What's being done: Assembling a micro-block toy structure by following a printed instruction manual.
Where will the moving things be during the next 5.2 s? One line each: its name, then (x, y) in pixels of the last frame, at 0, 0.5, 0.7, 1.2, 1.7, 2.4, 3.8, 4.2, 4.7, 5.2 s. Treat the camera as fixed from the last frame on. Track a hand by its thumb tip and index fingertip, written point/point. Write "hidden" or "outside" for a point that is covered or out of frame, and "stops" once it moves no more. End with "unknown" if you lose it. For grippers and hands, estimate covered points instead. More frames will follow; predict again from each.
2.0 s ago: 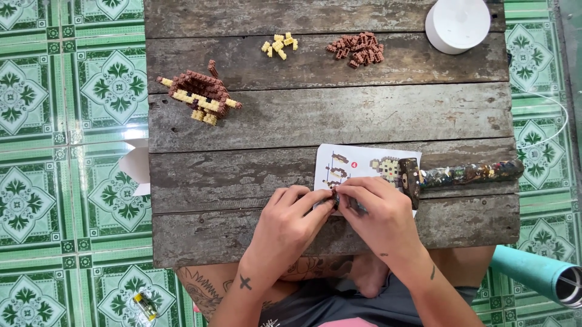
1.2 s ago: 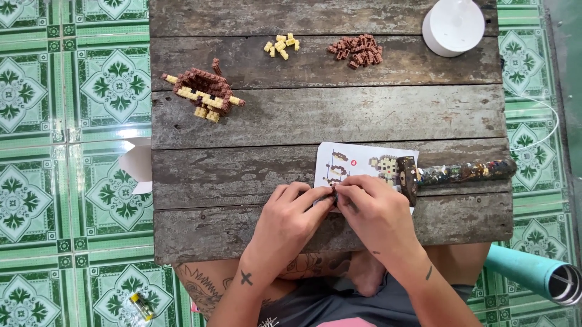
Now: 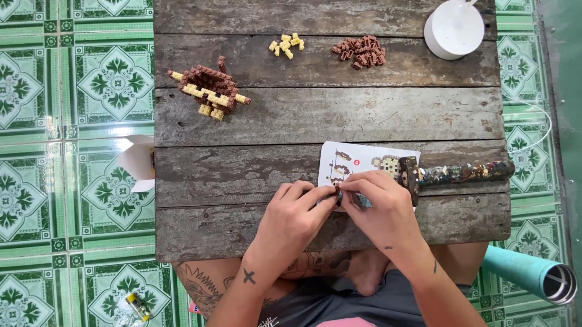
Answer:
small yellow and brown block assembly: (338, 195) (338, 195) (338, 195) (337, 195) (340, 200) (345, 207) (349, 207) (349, 205) (344, 202) (343, 203)
right hand: (347, 188)/(344, 189) (349, 188)/(345, 189) (349, 187)/(345, 188) (349, 189)/(346, 191) (343, 191)/(347, 194) (345, 66)/(347, 55) (362, 197)/(357, 190) (357, 197)/(357, 188) (349, 197)/(349, 197) (348, 197)/(349, 198)

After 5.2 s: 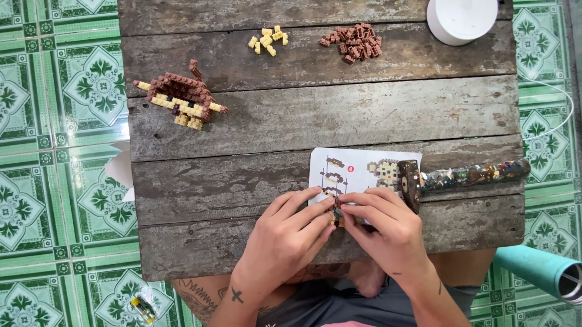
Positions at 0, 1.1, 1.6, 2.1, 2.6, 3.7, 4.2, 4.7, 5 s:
small brown brick: hidden hidden hidden (362, 123) (362, 123) (362, 123) (362, 118) (359, 201) (351, 202)
small brown brick: hidden hidden (358, 117) (359, 197) (358, 197) (342, 199) stops
left hand: (333, 221)/(328, 217) (333, 225)/(339, 207) stops
right hand: (343, 209)/(345, 211) (354, 62)/(357, 55) (359, 124)/(358, 115) (362, 208)/(361, 204) (364, 209)/(362, 202) (347, 209)/(347, 205) (367, 124)/(362, 115) (370, 210)/(363, 202) (359, 211)/(358, 211)

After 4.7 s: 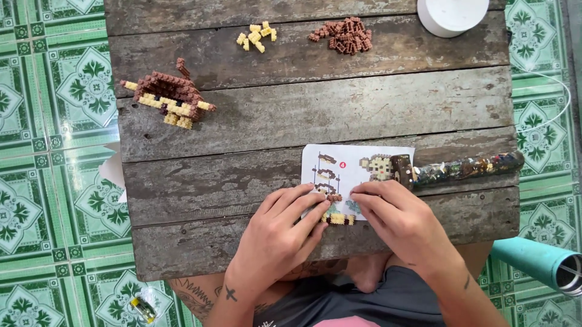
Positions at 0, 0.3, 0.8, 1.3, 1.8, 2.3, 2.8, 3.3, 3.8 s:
small brown brick: (351, 197) (342, 198) (342, 199) (344, 198) (340, 199) stops
right hand: (362, 206)/(355, 198) (351, 208)/(350, 207) (349, 209)/(349, 207) (347, 79)/(348, 69) (336, 63)/(342, 62) (360, 218)/(357, 209) (358, 222)/(354, 214) (351, 219)/(350, 210) (350, 216)/(349, 208)

